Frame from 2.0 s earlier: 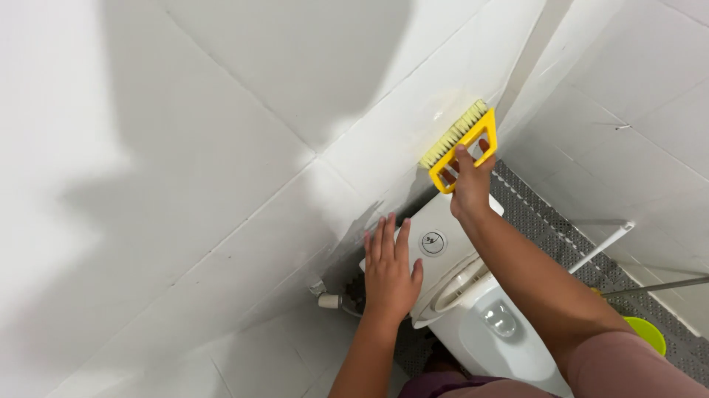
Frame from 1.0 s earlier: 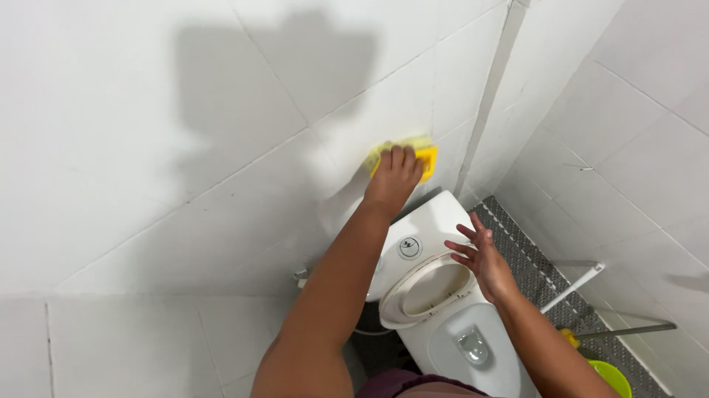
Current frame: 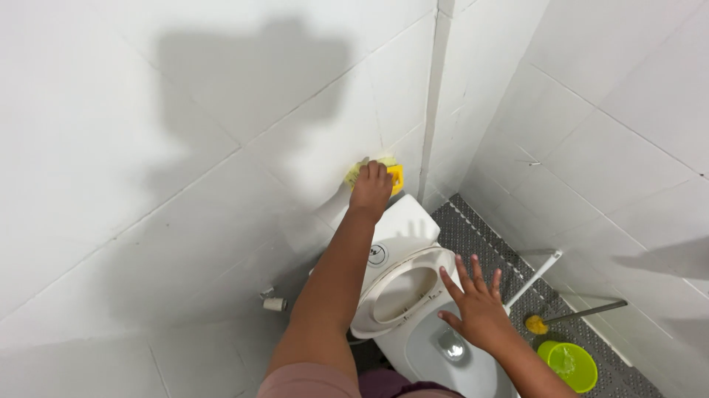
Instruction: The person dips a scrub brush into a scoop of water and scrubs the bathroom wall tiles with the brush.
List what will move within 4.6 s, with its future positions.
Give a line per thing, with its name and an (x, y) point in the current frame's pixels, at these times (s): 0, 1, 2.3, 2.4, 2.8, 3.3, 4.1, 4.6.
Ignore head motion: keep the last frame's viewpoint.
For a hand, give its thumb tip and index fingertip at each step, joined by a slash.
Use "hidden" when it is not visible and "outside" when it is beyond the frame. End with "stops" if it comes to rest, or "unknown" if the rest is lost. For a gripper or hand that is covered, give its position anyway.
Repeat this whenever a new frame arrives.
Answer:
yellow scrub brush: (379, 176) (366, 198) (198, 160) (233, 205) (199, 198) (194, 231) (170, 212) (189, 222)
left hand: (387, 179)/(389, 163) (369, 207)/(370, 194) (226, 201)/(180, 178) (246, 226)/(218, 201) (223, 222)/(168, 210) (216, 244)/(160, 236) (199, 231)/(135, 226) (212, 234)/(152, 225)
right hand: (440, 316)/(442, 270) (467, 316)/(474, 276) (385, 291)/(378, 258) (382, 290)/(374, 257) (372, 292)/(358, 261) (368, 292)/(354, 265) (353, 298)/(337, 270) (366, 298)/(351, 270)

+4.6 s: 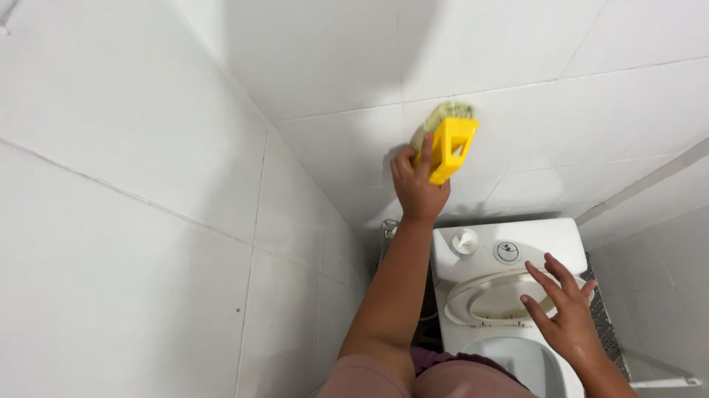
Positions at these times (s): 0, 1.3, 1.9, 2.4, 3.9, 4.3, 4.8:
yellow scrub brush: (448, 142) (326, 99) (346, 125) (369, 129) (333, 162) (328, 145) (358, 159)
left hand: (444, 162)/(431, 126) (354, 139)/(305, 143) (367, 146)/(332, 144) (384, 152)/(353, 148) (359, 164)/(312, 169) (360, 155)/(314, 158) (371, 169)/(343, 166)
right hand: (524, 299)/(527, 267) (509, 294)/(509, 263) (473, 290)/(466, 257) (468, 297)/(460, 261) (470, 299)/(466, 261) (469, 299)/(464, 262) (473, 305)/(468, 267)

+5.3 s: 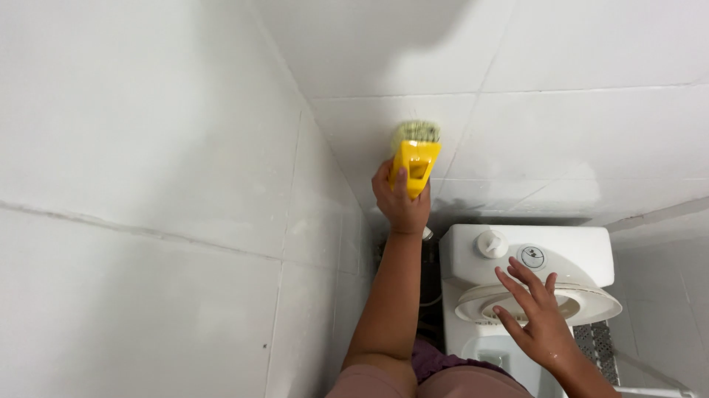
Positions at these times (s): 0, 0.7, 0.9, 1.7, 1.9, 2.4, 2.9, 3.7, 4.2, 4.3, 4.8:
yellow scrub brush: (417, 156) (443, 175) (466, 134) (483, 193) (514, 123) (592, 137) (666, 112) (579, 195) (589, 200) (625, 174) (561, 191)
left hand: (424, 170)/(403, 167) (445, 190)/(424, 168) (471, 167)/(442, 148) (462, 196)/(489, 171) (485, 158)/(497, 121) (530, 162)/(586, 129) (585, 144)/(650, 105) (551, 198)/(589, 173) (566, 194)/(610, 169) (575, 179)/(627, 151) (524, 202)/(562, 171)
right hand: (495, 310)/(495, 270) (511, 312)/(517, 272) (514, 316)/(522, 277) (531, 324)/(545, 285) (533, 321)/(548, 283) (565, 329)/(588, 293) (578, 335)/(604, 299) (578, 342)/(604, 308) (576, 340)/(601, 306) (583, 340)/(610, 305) (587, 338)/(615, 304)

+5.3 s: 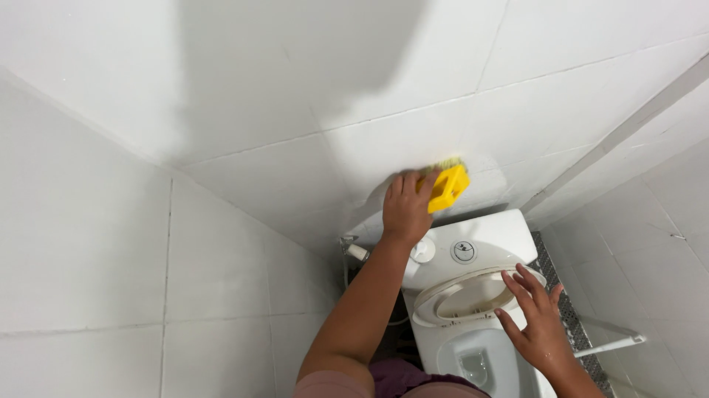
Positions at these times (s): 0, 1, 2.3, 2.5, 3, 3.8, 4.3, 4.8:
yellow scrub brush: (445, 185) (381, 196) (322, 170) (329, 199) (325, 200) (298, 201) (296, 197) (313, 209)
left hand: (420, 204)/(438, 167) (375, 206)/(365, 179) (342, 185)/(304, 170) (338, 200)/(306, 186) (340, 202)/(309, 188) (316, 194)/(282, 196) (311, 186)/(286, 188) (331, 202)/(300, 204)
right hand: (497, 312)/(503, 274) (461, 329)/(457, 279) (456, 321)/(448, 275) (459, 323)/(451, 278) (454, 326)/(440, 279) stops

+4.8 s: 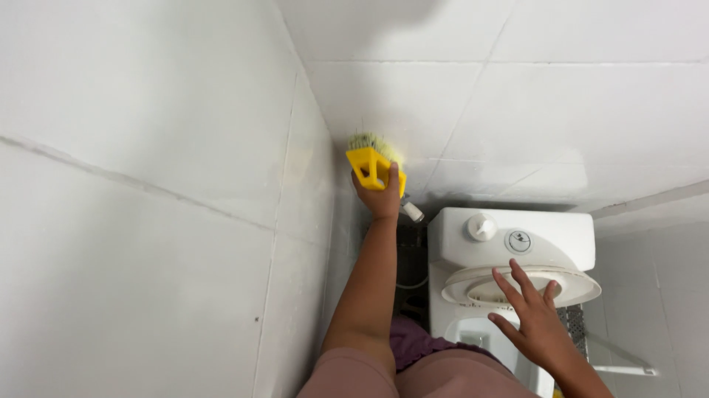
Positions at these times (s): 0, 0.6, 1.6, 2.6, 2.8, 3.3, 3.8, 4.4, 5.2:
yellow scrub brush: (374, 164) (414, 175) (483, 171) (505, 181) (562, 152) (599, 185) (569, 188) (491, 169) (569, 126)
left hand: (395, 161)/(362, 155) (430, 180)/(405, 163) (488, 193)/(463, 158) (426, 28)/outside (424, 27)/outside (423, 29)/outside (427, 25)/outside (425, 26)/outside (421, 31)/outside
right hand: (491, 316)/(493, 270) (494, 322)/(497, 274) (482, 217)/(497, 197) (500, 202)/(504, 195) (555, 189)/(558, 176) (622, 210)/(595, 204) (597, 213)/(570, 207) (512, 188)/(503, 176) (579, 152)/(583, 141)

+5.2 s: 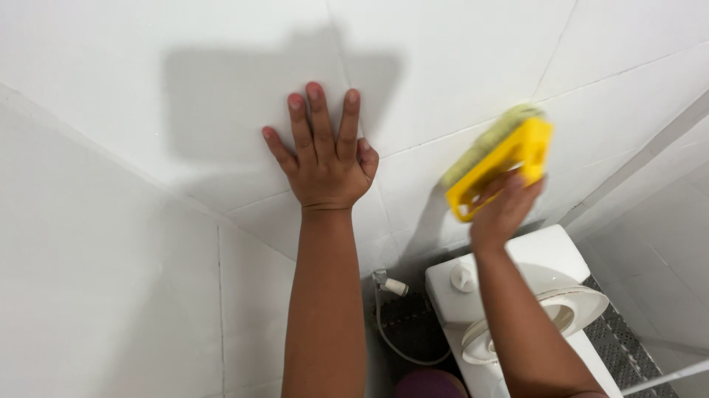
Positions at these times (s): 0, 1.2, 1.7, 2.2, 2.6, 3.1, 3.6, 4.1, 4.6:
yellow scrub brush: (500, 161) (482, 171) (527, 161) (531, 174) (540, 178) (588, 164) (627, 125) (573, 120) (430, 137)
left hand: (346, 139)/(350, 91) (346, 138)/(356, 92) (342, 140)/(353, 96) (349, 136)/(352, 86) (357, 137)/(356, 88) (359, 140)/(355, 94) (355, 142)/(348, 99) (348, 218)/(325, 192) (356, 273)/(324, 253)
right hand: (518, 181)/(516, 168) (492, 189)/(502, 173) (554, 174)/(546, 168) (553, 189)/(546, 181) (562, 189)/(548, 187) (631, 173)/(604, 175) (676, 131)/(645, 134) (604, 130)/(597, 122) (420, 174)/(440, 164)

